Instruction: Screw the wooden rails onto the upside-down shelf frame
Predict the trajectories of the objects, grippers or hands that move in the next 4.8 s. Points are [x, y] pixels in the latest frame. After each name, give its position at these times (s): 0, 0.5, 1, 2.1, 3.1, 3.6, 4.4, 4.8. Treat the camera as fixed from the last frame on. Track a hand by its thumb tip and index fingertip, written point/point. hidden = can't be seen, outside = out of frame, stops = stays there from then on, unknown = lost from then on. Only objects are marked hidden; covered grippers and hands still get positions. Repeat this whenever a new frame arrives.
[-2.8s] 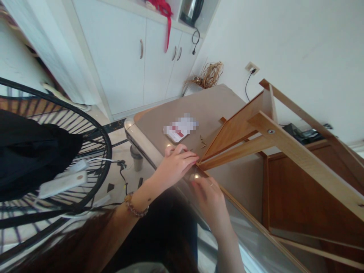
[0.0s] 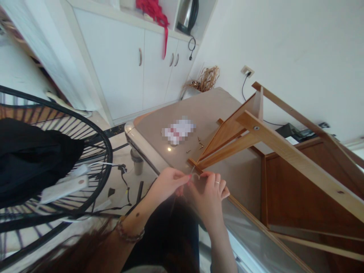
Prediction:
small metal hex key: [192, 173] [192, 171] [192, 171] [183, 184] stops
wooden shelf frame: [287, 174] [287, 174] [300, 183] [297, 187] [296, 190] [294, 189] [293, 188] [290, 185]
left hand: [193, 175]/[189, 188] [191, 175]/[189, 185] [191, 175]/[190, 185] [180, 191]/[186, 197] [179, 189]/[177, 196] [178, 189]/[176, 187] [183, 195]/[189, 193] [181, 192]/[180, 188]
right hand: [187, 180]/[200, 177] [275, 144]/[300, 99] [235, 125]/[238, 114] [226, 138]/[225, 125] [227, 137]/[228, 125] [226, 137]/[229, 126] [227, 137]/[231, 130] [227, 138]/[231, 129]

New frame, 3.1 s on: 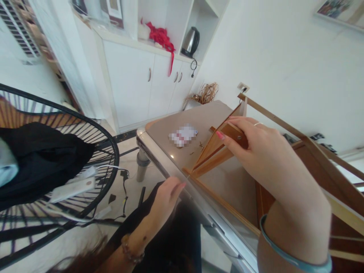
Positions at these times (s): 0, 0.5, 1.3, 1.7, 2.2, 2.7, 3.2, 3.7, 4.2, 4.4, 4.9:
wooden shelf frame: [282, 180] [280, 180] [279, 180] [277, 178] stops
left hand: [183, 184]/[182, 192] [183, 185]/[180, 184] [188, 189]/[192, 189] [186, 186]/[184, 185] [182, 186]/[186, 192] [184, 186]/[182, 197] [184, 186]/[182, 185] [182, 185]/[180, 182] [185, 193]/[187, 188] [181, 193]/[187, 187] [185, 191]/[189, 198]
right hand: [223, 134]/[224, 126] [222, 134]/[225, 128] [223, 134]/[226, 130] [223, 135]/[226, 130] [223, 135]/[227, 130] [221, 136]/[228, 132] [224, 135]/[227, 132] [223, 135]/[230, 135] [223, 136]/[232, 137] stops

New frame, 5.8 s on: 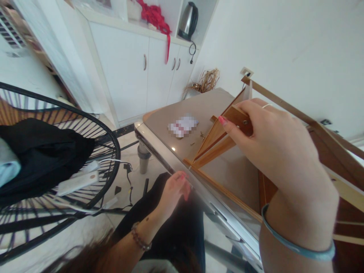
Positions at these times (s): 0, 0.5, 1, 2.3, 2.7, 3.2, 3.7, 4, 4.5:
left hand: [184, 176]/[187, 179] [186, 176]/[189, 183] [189, 177]/[189, 184] [189, 182]/[192, 179] [189, 179]/[185, 174] [187, 182]/[192, 179] [190, 182]/[194, 179] [185, 176]/[193, 175] [188, 174]/[184, 174]

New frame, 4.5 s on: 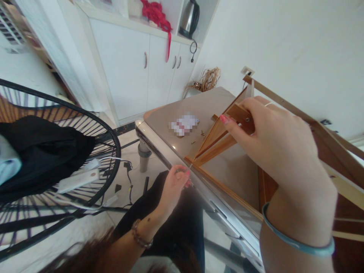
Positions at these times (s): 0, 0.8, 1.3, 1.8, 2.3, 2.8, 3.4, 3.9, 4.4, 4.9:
left hand: [189, 172]/[185, 172] [191, 174]/[186, 174] [191, 174]/[187, 174] [191, 176]/[189, 181] [192, 178]/[183, 185] [187, 180]/[183, 181] [184, 178]/[180, 174] [183, 176]/[182, 176] [179, 177]/[187, 175] [183, 179]/[183, 172]
right hand: [225, 120]/[240, 119] [193, 187]/[191, 186] [186, 185]/[183, 185] [184, 182]/[176, 182] [197, 179]/[189, 183] [191, 170]/[185, 177] [188, 169]/[184, 174] [189, 169]/[181, 170] [191, 169]/[183, 170] [191, 167]/[184, 168]

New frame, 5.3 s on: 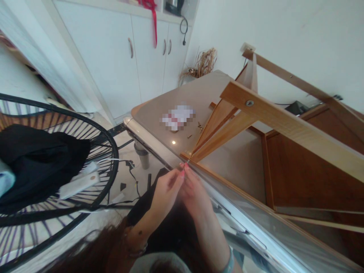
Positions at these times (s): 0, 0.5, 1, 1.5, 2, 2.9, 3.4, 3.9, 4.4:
wooden shelf frame: [287, 152] [287, 152] [287, 152] [289, 156] [289, 158] [292, 158] stops
left hand: [184, 174]/[185, 184] [184, 173]/[187, 180] [184, 172]/[187, 179] [180, 177]/[178, 175] [179, 177]/[180, 177] [177, 178]/[181, 176] [179, 170]/[172, 170] [184, 165]/[193, 169] [186, 165]/[189, 170]
right hand: [187, 166]/[180, 166] [197, 196]/[196, 178] unknown

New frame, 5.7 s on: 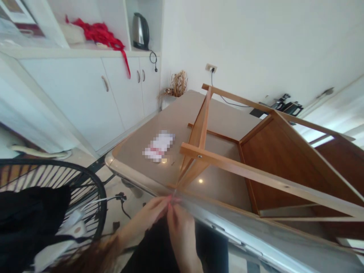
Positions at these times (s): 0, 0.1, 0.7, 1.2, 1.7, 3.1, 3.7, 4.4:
small metal hex key: [173, 196] [173, 197] [173, 195] [175, 195] [179, 206] [181, 202] [190, 207] [188, 206]
wooden shelf frame: [262, 164] [262, 164] [262, 164] [268, 174] [270, 178] [280, 183] [274, 176] [277, 181]
left hand: [171, 198]/[175, 207] [167, 198]/[166, 208] [159, 104]/[178, 108] [206, 111]/[203, 135] [215, 118]/[208, 143] [284, 204]/[241, 188] [294, 201]/[251, 191] [244, 158]/[221, 158]
right hand: [170, 207]/[165, 217] [170, 207]/[165, 217] [171, 202]/[168, 211] [175, 204]/[169, 212] [180, 215]/[175, 224] [181, 210]/[178, 218] [193, 216]/[189, 222] [190, 215]/[189, 224]

